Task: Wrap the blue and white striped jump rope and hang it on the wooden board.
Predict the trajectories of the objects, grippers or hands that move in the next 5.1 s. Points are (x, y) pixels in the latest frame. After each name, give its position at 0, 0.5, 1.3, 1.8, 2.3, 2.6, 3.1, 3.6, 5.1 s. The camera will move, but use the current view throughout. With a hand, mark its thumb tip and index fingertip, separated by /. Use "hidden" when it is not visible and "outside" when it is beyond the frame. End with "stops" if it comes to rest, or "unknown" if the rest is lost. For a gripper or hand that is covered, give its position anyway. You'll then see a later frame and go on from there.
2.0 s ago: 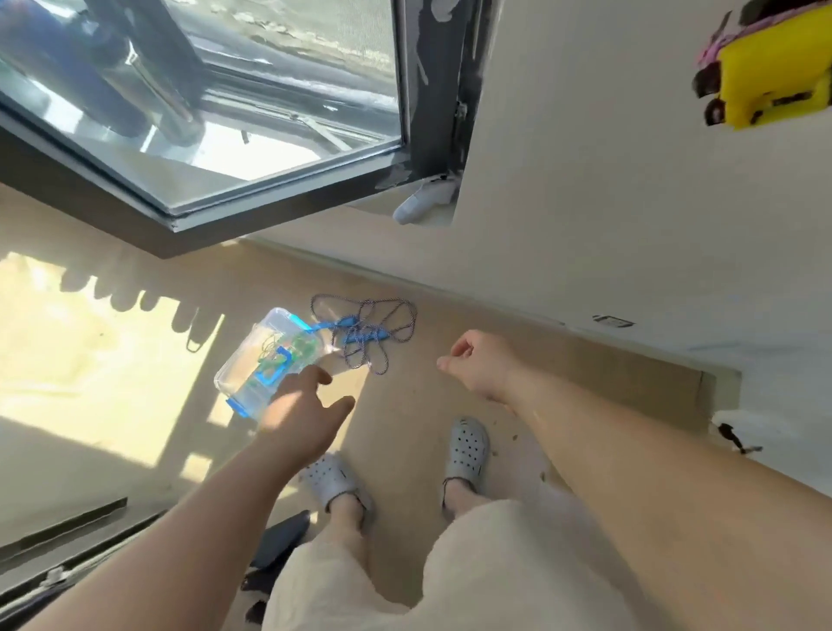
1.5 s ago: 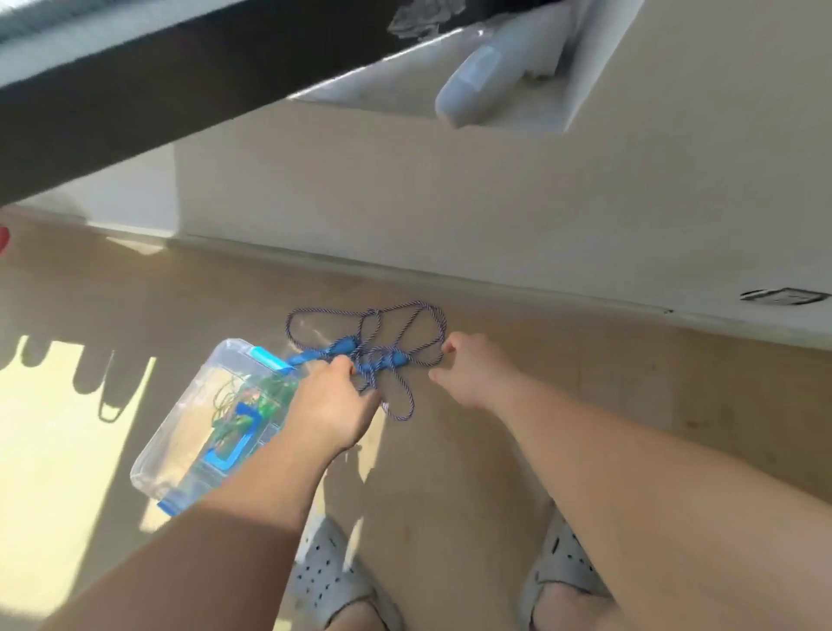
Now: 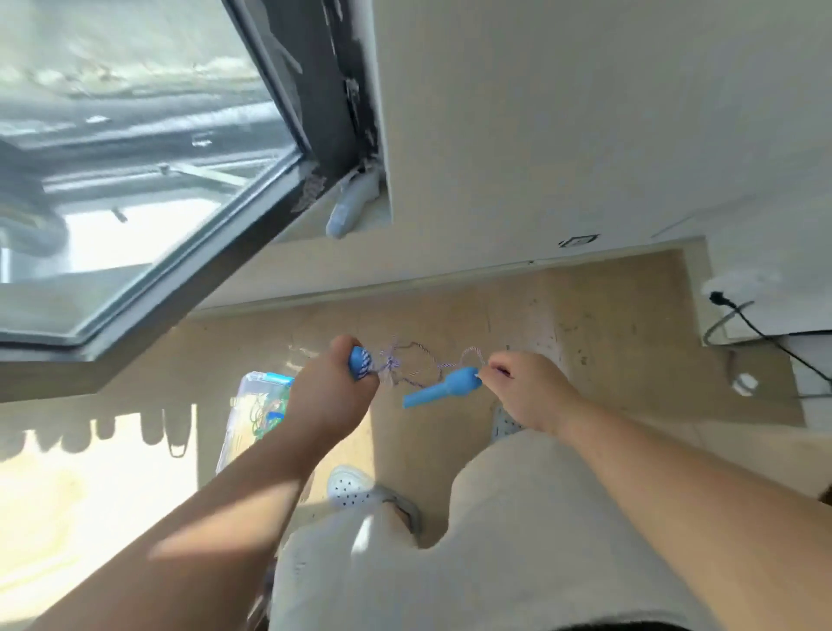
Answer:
blue and white striped jump rope: (410, 375) outside outside hidden outside hidden hidden hidden hidden
left hand: (373, 372)/(363, 362) (606, 438)/(582, 370) outside outside outside outside unknown
right hand: (487, 369)/(508, 389) outside unknown

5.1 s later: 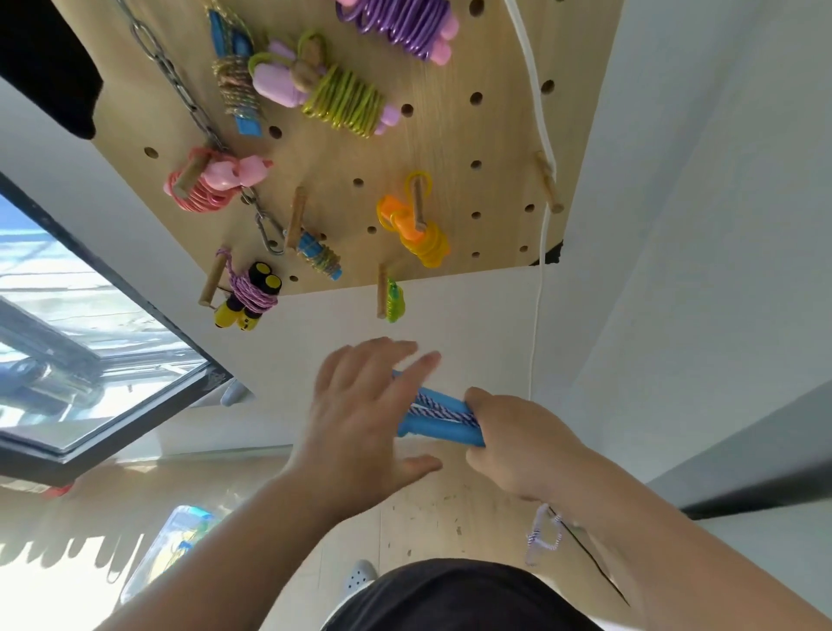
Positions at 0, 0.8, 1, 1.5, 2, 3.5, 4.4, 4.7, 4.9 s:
blue and white striped jump rope: (439, 416) (461, 422) (450, 421) (449, 405) (464, 462) (472, 458) (484, 398) stops
left hand: (443, 464)/(425, 356) (425, 440)/(432, 422) (415, 437)/(420, 423) (447, 451)/(431, 427) (422, 471)/(423, 457) (429, 466)/(430, 453) (469, 470)/(465, 430) (465, 464)/(486, 448) (470, 453)/(487, 434)
right hand: (467, 436)/(469, 418) (475, 431)/(468, 355) (494, 419)/(494, 394) (513, 420)/(534, 439) (501, 413)/(527, 425) (497, 396)/(508, 405) (540, 385)/(482, 334) (504, 394)/(480, 349) (516, 384)/(484, 347)

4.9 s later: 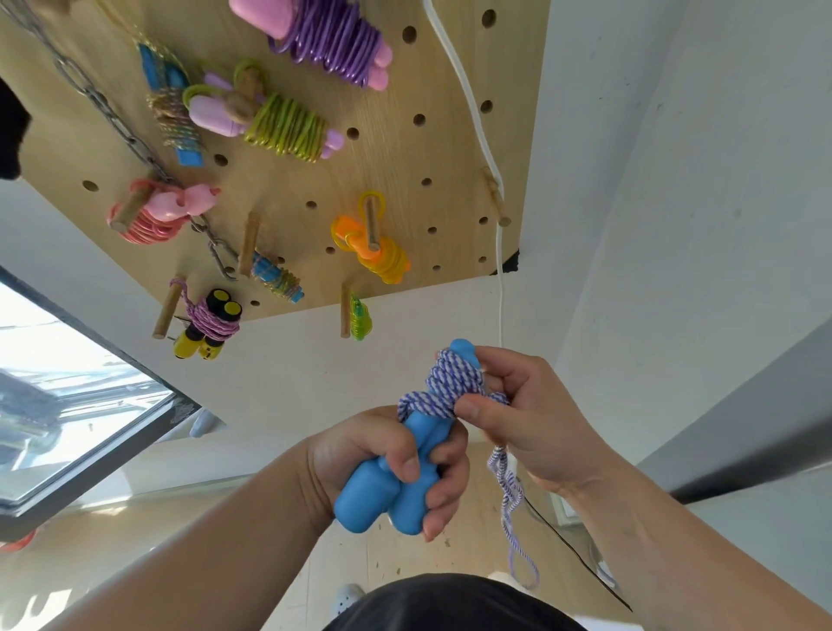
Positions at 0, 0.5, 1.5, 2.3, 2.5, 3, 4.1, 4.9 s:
blue and white striped jump rope: (432, 414) (433, 401) (455, 459) (456, 412) (461, 402) (463, 376) (471, 333) (493, 330)
left hand: (425, 474)/(442, 453) (438, 456)/(427, 450) (436, 502)/(424, 480) (450, 470)/(450, 466) (479, 448)/(462, 411) (457, 404)/(449, 383) (474, 396)/(454, 331) (465, 354)/(443, 334)
right hand: (461, 403)/(435, 366) (462, 368)/(428, 355) (461, 401)/(479, 414) (461, 381)/(452, 409) (467, 368)/(489, 414) (479, 353)/(475, 388) (481, 324)/(481, 356) (498, 312)/(493, 329)

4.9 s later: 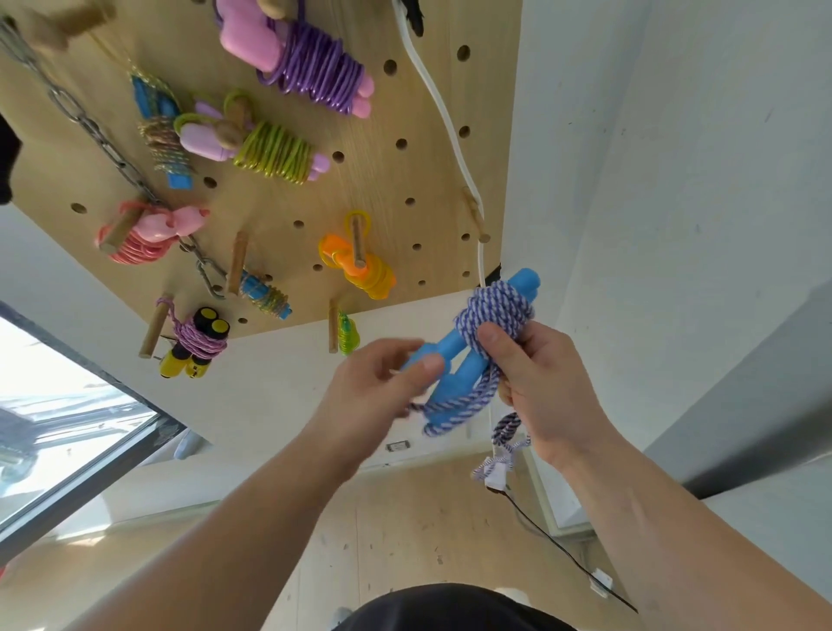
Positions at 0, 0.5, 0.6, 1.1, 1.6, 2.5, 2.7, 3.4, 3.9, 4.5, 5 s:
blue and white striped jump rope: (474, 341) (452, 328) (454, 335) (465, 338) (415, 323) (454, 426) (429, 375) (485, 436) (434, 396) (473, 366) (474, 372)
left hand: (448, 365)/(428, 346) (434, 390)/(440, 350) (440, 395)/(452, 362) (443, 377)/(430, 339) (437, 378)/(404, 336) (445, 467)/(426, 416) (432, 418)/(394, 389) (464, 438)/(461, 452) (435, 379)/(439, 396) (442, 350)/(500, 397) (447, 369)/(471, 429)
right hand: (478, 324)/(474, 340) (466, 337)/(457, 362) (475, 341)/(462, 342) (476, 329)/(475, 358) (454, 394)/(441, 392) (450, 388)/(469, 402) (435, 397)/(433, 416) (513, 416)/(523, 427) (455, 375)/(450, 391) (505, 379)/(514, 387) (475, 396)/(488, 349)

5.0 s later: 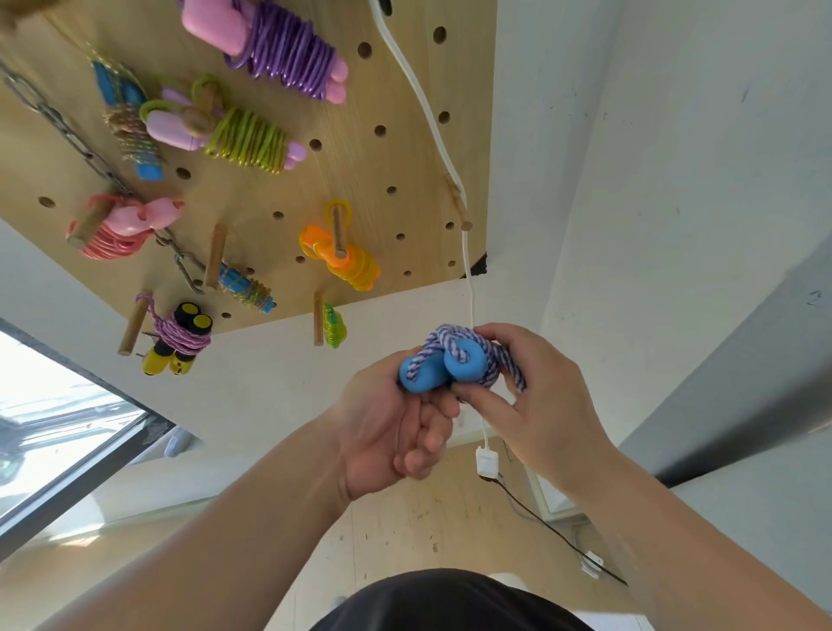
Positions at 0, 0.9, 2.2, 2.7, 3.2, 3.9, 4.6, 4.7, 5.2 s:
blue and white striped jump rope: (455, 359) (409, 422) (255, 457) (247, 466) (282, 438) (293, 442) (303, 416) (326, 413) (384, 349)
left hand: (428, 357)/(451, 417) (428, 360)/(435, 393) (273, 461)/(280, 442) (248, 493)/(265, 459) (294, 470)/(295, 417) (292, 420)/(296, 422) (292, 362)/(338, 375) (317, 372)/(347, 378) (398, 296)/(402, 314)
right hand: (456, 383)/(469, 336) (466, 373)/(469, 395) (293, 448)/(279, 426) (285, 460)/(278, 458) (300, 423)/(299, 419) (284, 455)/(292, 442) (322, 389)/(325, 394) (330, 380)/(353, 391) (405, 323)/(406, 331)

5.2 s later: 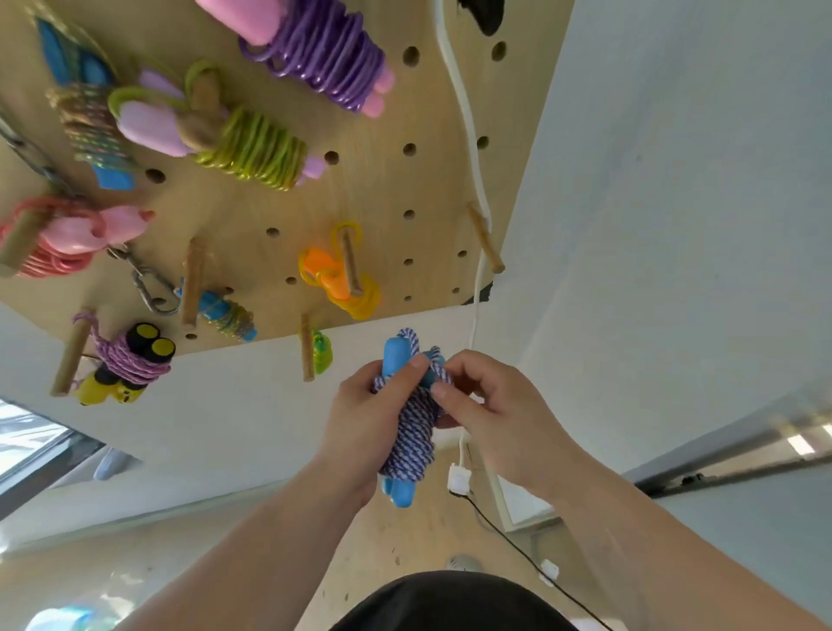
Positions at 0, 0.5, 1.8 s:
blue and white striped jump rope: (410, 416) (502, 339) (486, 262)
left hand: (429, 355)/(425, 370) (458, 305)/(486, 282) (466, 233)/(431, 239)
right hand: (434, 387)/(437, 398) (509, 298)/(514, 289) (482, 215)/(488, 229)

